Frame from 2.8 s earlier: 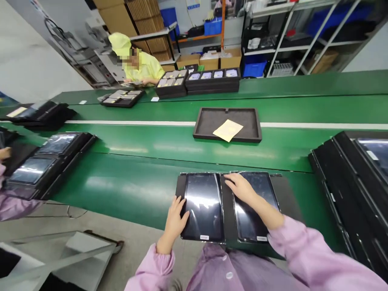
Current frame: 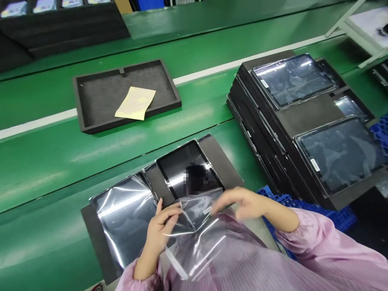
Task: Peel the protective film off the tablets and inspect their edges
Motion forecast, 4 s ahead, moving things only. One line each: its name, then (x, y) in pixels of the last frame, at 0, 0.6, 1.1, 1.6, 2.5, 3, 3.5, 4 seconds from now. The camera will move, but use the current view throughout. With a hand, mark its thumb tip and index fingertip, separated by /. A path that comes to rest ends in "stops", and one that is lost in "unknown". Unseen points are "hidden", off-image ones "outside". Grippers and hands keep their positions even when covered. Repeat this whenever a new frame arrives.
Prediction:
black tablet with protective film: (127, 224) (127, 224) (127, 224) (112, 243) outside outside (112, 252) (160, 258)
black tablet with protective film: (191, 178) (195, 180) (195, 182) (147, 231) outside outside (104, 247) (148, 273)
left hand: (177, 211)/(180, 211) (167, 197)/(166, 172) (181, 230)/(201, 221) (112, 248)/(108, 235) outside outside outside/(82, 258) (125, 206)/(123, 187)
right hand: (230, 229)/(215, 215) (195, 160)/(192, 150) (206, 166)/(214, 165) (158, 209)/(165, 206) outside/(132, 264) outside/(140, 261) (145, 251)/(152, 227) (143, 227)/(147, 213)

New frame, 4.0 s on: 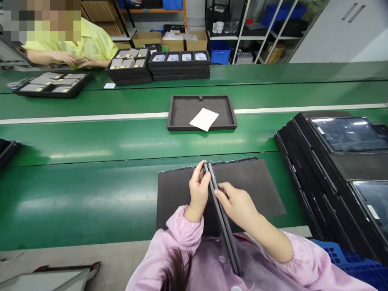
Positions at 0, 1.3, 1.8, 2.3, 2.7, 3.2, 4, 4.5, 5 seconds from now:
black tablet with protective film: (226, 217) (225, 206) (227, 206) (233, 205) (238, 201) (253, 227) (248, 187) (315, 264) (315, 271)
black tablet with protective film: (221, 219) (221, 212) (223, 209) (229, 206) (231, 201) (244, 226) (239, 186) (297, 260) (300, 269)
left hand: (209, 173)/(206, 163) (213, 181)/(206, 163) (219, 182)/(208, 160) (236, 218)/(213, 183) (235, 233)/(226, 199) (228, 173)/(239, 168) (229, 182)/(224, 161) (264, 175)/(254, 138) (266, 172)/(259, 144)
right hand: (215, 192)/(214, 187) (213, 184)/(208, 164) (218, 187)/(213, 160) (234, 214)/(226, 180) (243, 212)/(237, 191) (236, 171)/(229, 158) (247, 175)/(241, 156) (335, 173)/(281, 130) (327, 169)/(282, 139)

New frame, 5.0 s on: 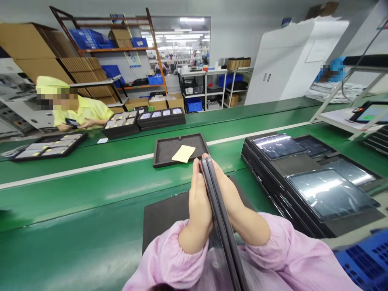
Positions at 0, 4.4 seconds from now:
black tablet with protective film: (228, 222) (240, 204)
black tablet with protective film: (221, 224) (207, 203)
left hand: (197, 174)/(197, 160) (191, 232)/(189, 220)
right hand: (213, 164)/(203, 155) (158, 259)/(167, 278)

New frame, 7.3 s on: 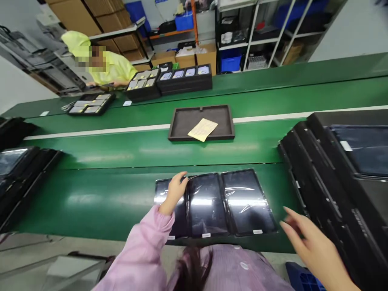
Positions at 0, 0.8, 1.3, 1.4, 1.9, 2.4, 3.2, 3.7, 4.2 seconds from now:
black tablet with protective film: (171, 210) (172, 209) (170, 207) (171, 207) (176, 208) (173, 196) stops
black tablet with protective film: (207, 205) (207, 205) (207, 205) (207, 205) (207, 205) (207, 203) (206, 192) (211, 206) (205, 201)
left hand: (185, 179)/(189, 174) (159, 216)/(151, 204) (161, 201)/(160, 194) (156, 199)/(156, 195) (154, 196)/(157, 197) (190, 214)/(196, 211) (186, 206)/(185, 191) (183, 196)/(195, 190) (190, 223)/(197, 228)
right hand: (285, 225)/(281, 214) (170, 226)/(172, 232) (186, 236)/(177, 238) (183, 231)/(178, 232) (178, 184)/(180, 187) (217, 173)/(216, 171) (224, 229)/(215, 228) (217, 178)/(217, 182) (227, 212)/(225, 210)

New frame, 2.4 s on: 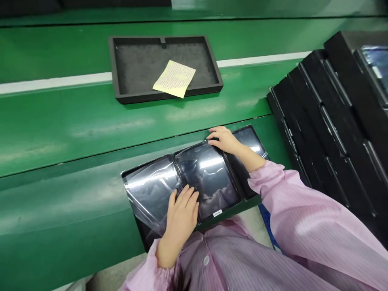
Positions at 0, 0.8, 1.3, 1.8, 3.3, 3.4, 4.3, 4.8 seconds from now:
black tablet with protective film: (153, 198) (153, 198) (153, 198) (153, 198) (153, 198) (153, 198) (153, 218) (207, 198)
black tablet with protective film: (207, 179) (203, 167) (212, 181) (204, 178) (203, 174) (203, 174) (203, 174) (234, 195)
black tablet with protective film: (250, 154) (250, 154) (250, 154) (250, 154) (251, 160) (252, 160) (252, 165) (221, 193)
left hand: (192, 202)/(197, 194) (183, 194)/(174, 174) (172, 182)/(185, 169) (195, 213)/(203, 212) (222, 159)/(231, 154) (229, 169)/(237, 168) (107, 216)/(111, 215) (175, 184)/(175, 185)
right hand: (209, 140)/(207, 138) (238, 202)/(228, 204) (212, 146)/(214, 151) (239, 182)/(233, 181) (259, 123)/(253, 121) (263, 119)/(257, 125) (257, 150)/(259, 150) (219, 160)/(221, 167)

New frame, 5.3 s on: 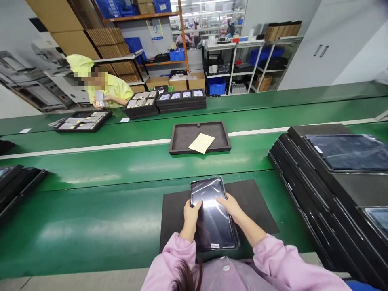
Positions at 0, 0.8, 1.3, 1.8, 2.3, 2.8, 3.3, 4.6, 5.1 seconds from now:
black tablet with protective film: (212, 215) (224, 206) (225, 210) (215, 190) (234, 222) (233, 218) stops
black tablet with protective film: (235, 233) (227, 219) (228, 228) (214, 204) (242, 228) (241, 227) stops
black tablet with protective film: (223, 218) (225, 210) (225, 209) (217, 193) (238, 215) (236, 205) (233, 200) (235, 205) (236, 208)
left hand: (199, 196)/(194, 195) (215, 228)/(205, 209) (216, 237)/(206, 211) unknown
right hand: (216, 198)/(219, 200) (240, 220)/(240, 201) (244, 230)/(242, 205) (229, 212)/(230, 201) (234, 207)/(235, 203) (230, 184)/(228, 179) stops

